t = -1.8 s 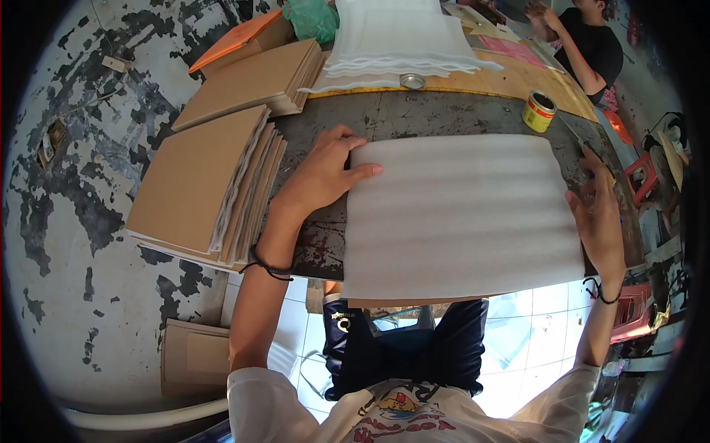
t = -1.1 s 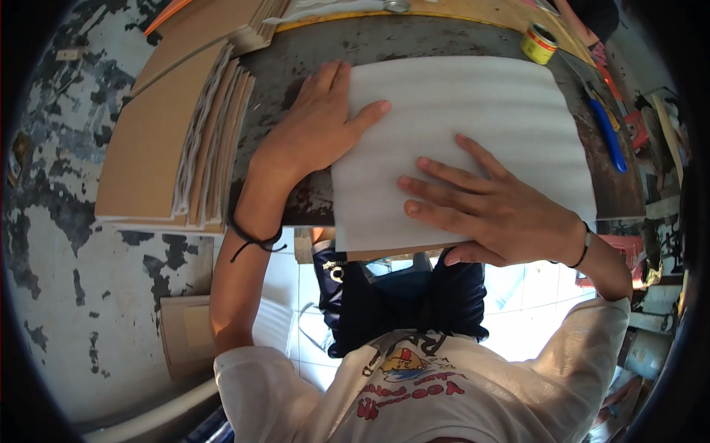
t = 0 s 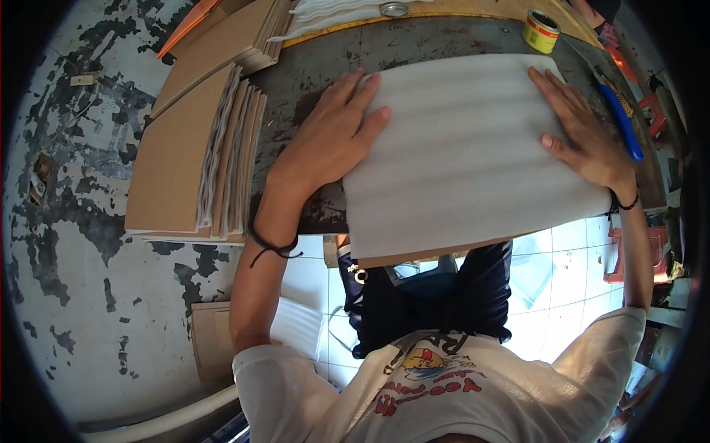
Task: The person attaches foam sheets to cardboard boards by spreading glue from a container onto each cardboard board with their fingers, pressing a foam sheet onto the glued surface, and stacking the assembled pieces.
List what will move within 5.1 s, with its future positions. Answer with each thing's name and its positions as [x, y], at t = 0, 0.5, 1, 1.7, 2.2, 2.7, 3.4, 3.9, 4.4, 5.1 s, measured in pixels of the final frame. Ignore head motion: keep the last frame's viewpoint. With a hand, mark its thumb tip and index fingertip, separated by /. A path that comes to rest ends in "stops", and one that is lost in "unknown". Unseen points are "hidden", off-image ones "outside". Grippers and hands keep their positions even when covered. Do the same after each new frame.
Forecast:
cardboard board with white foam sheet: [468, 153] [475, 148] [469, 155] [475, 159] [479, 156] [482, 142] [457, 70] [102, 53] [162, 141] [177, 168]
left hand: [398, 127]/[361, 77] [405, 144]/[367, 76] [393, 145]/[365, 79] [412, 145]/[369, 78] [411, 143]/[367, 78] [359, 101]/[335, 84] [226, 44]/[261, 46] unknown
right hand: [540, 143]/[535, 76] [416, 276]/[363, 248] [532, 244]/[524, 162] [494, 136]/[481, 66] [539, 112]/[541, 61] [562, 92]/[572, 56] unknown

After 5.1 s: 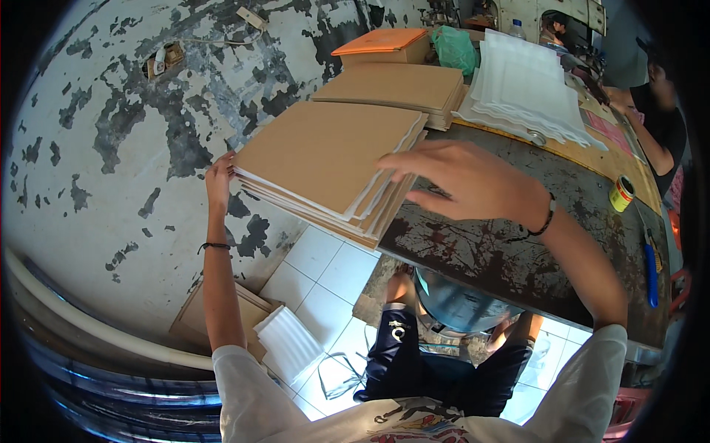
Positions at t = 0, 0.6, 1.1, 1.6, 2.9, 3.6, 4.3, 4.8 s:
cardboard board with white foam sheet: [327, 153] [334, 155] [334, 156] [334, 154] [353, 145] stops
left hand: [228, 156]/[236, 151] [243, 151]/[243, 152] [241, 154]/[243, 154] [239, 156]/[241, 154] [292, 167]/[288, 145] [552, 137]/[539, 126] [446, 85]/[427, 83] [450, 93]/[442, 88]
right hand: [408, 194]/[377, 162] [370, 207]/[335, 175] [373, 206]/[333, 189] [357, 226]/[330, 169] [517, 25]/outside [600, 96]/[599, 91] [618, 96]/[611, 94] [615, 103]/[610, 95]

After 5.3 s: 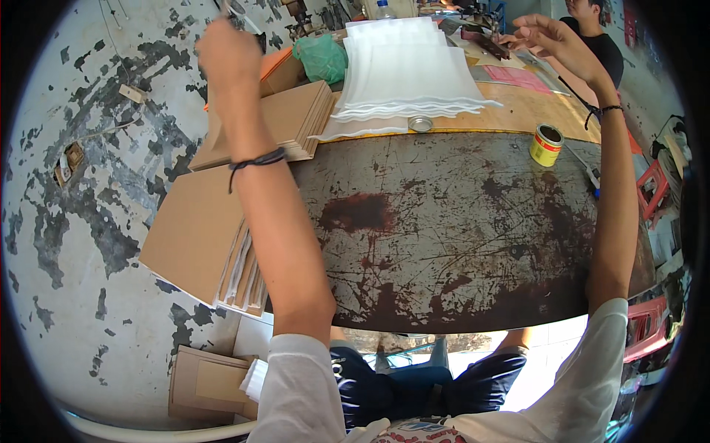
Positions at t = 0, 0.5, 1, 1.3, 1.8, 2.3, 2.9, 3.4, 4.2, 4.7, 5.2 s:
plain brown cardboard board: [227, 17] outside [448, 236] [453, 255] [476, 246] stops
left hand: [238, 34]/[234, 23] outside [323, 244]/[314, 215] [392, 345]/[396, 281] [443, 339]/[452, 271] [440, 341]/[450, 274] [444, 341]/[450, 274] stops
right hand: [529, 34]/[518, 28] outside [585, 81]/[575, 79] [570, 125]/[559, 131] [577, 113]/[566, 122] [565, 136]/[563, 130] [560, 152]/[560, 133] [568, 135]/[559, 128] [575, 125]/[563, 123] [565, 121]/[556, 138] [568, 116]/[560, 132]

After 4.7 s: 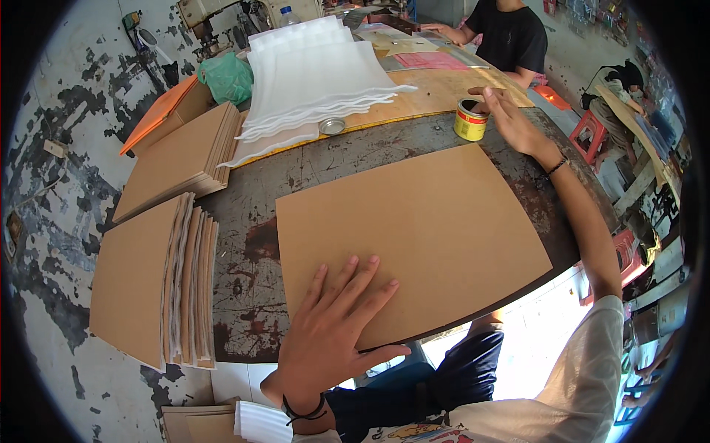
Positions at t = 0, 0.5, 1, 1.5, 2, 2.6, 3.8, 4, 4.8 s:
right hand: [484, 90]/[477, 109] [487, 84]/[480, 103] [493, 85]/[486, 94] [493, 86]/[486, 98] [487, 96]/[481, 106] [488, 91]/[479, 109] [530, 63]/[502, 49] [517, 68]/[499, 56] [490, 93]/[481, 108]

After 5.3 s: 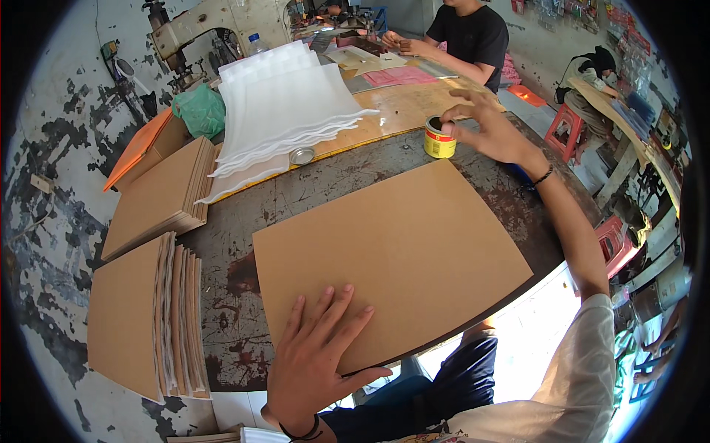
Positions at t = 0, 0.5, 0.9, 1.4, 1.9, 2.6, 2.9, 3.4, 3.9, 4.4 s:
small yellow glue can: [440, 137] [436, 119] [413, 154] [411, 169] [410, 169] [401, 173] [400, 178] [410, 178] stops
left hand: [391, 377]/[366, 313] [405, 264]/[395, 207] [418, 188]/[393, 139] [428, 198]/[412, 151] [421, 197]/[409, 148] [417, 198]/[403, 149] [414, 201]/[402, 153] [414, 198]/[407, 152] [421, 199]/[406, 155] [423, 203]/[410, 157]
right hand: [454, 121]/[452, 111] [440, 143]/[447, 111] [419, 177]/[429, 133] [416, 201]/[421, 165] [408, 214]/[406, 172] [411, 218]/[406, 180] [410, 225]/[406, 185] [418, 211]/[421, 180] [466, 129]/[435, 140] [433, 161]/[440, 191]

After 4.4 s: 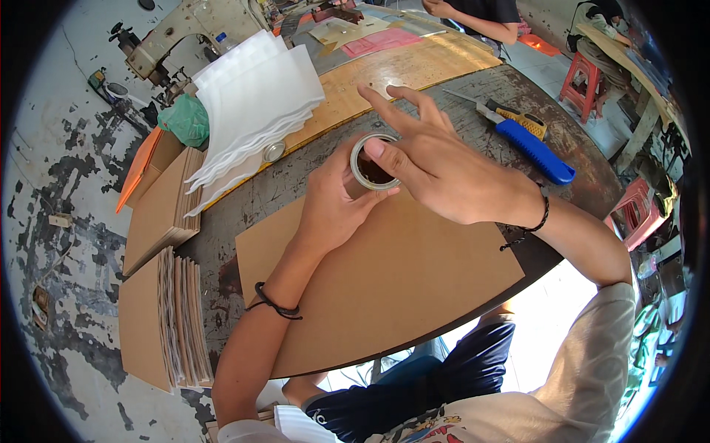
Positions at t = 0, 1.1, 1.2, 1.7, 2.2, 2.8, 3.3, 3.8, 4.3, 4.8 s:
small yellow glue can: [376, 164] [370, 164] [378, 169] [375, 154] [381, 134] [404, 111] stops
left hand: [394, 190]/[375, 140] [390, 188]/[372, 138] [392, 188]/[373, 139] [396, 183]/[373, 139] [399, 157]/[381, 128] [396, 156]/[363, 142] [290, 327]/[268, 299] [283, 330]/[268, 304] stops
right hand: [373, 153]/[408, 176] [372, 158]/[399, 176] [374, 147]/[396, 159] [446, 31]/[382, 74] outside outside/[401, 28] [294, 236]/[263, 241] [361, 231]/[308, 242] [413, 272]/[384, 257] [479, 250]/[424, 252]

